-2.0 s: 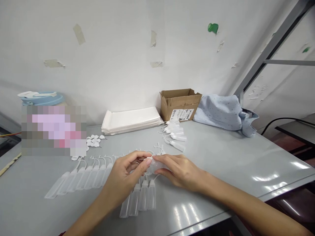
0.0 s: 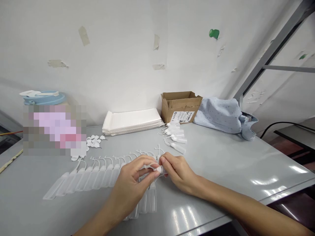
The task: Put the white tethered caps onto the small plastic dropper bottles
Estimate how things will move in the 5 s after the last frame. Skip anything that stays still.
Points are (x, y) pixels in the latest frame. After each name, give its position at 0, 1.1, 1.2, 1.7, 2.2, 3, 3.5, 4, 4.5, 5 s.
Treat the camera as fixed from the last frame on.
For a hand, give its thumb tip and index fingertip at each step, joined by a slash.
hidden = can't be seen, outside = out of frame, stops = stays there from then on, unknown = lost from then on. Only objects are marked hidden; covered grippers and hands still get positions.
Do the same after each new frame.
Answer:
small translucent dropper bottle: (165, 170) (165, 168) (165, 168) (160, 165) (160, 156) (175, 137) (173, 139) (176, 144) (179, 150) (179, 150)
white needle-tip cap: (159, 169) (155, 167) (155, 167) (150, 166) (149, 157) (168, 135) (165, 136) (166, 138) (169, 141) (172, 144)
white needle-tip cap: hidden hidden hidden hidden hidden hidden hidden (98, 147) (99, 148) (104, 141)
left hand: (159, 171)/(160, 170) (156, 167)/(157, 172) (156, 168)/(156, 179) (151, 166)/(148, 178) (149, 161)/(151, 156) (127, 148)/(133, 149) (94, 147)/(101, 141) (99, 147)/(102, 146) (97, 151)/(101, 147) (102, 143)/(107, 138)
right hand: (162, 160)/(163, 170) (157, 172)/(156, 165) (156, 174)/(157, 165) (158, 172)/(156, 162) (166, 153)/(160, 150) (169, 147)/(167, 138) (173, 143)/(167, 137) (171, 145)/(166, 143) (170, 152)/(166, 154) (149, 221)/(155, 191)

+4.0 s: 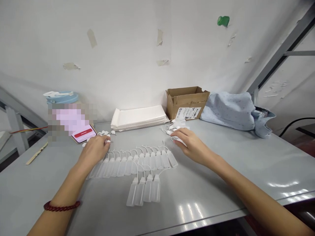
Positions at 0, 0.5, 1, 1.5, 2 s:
white needle-tip cap: (170, 133) (173, 136) (176, 140) stops
small translucent dropper bottle: (156, 189) (156, 189) (156, 189) (158, 184) (164, 163)
white needle-tip cap: (108, 141) (108, 142) (112, 136) (125, 136) (151, 153)
left hand: (108, 141)/(111, 140) (107, 144)/(110, 141) (110, 137)/(114, 133) (127, 139)/(127, 133) (152, 153)/(153, 151)
right hand: (175, 140)/(170, 138) (174, 147)/(169, 149) (153, 209)/(159, 183) (157, 197)/(157, 175) (160, 173)/(159, 159)

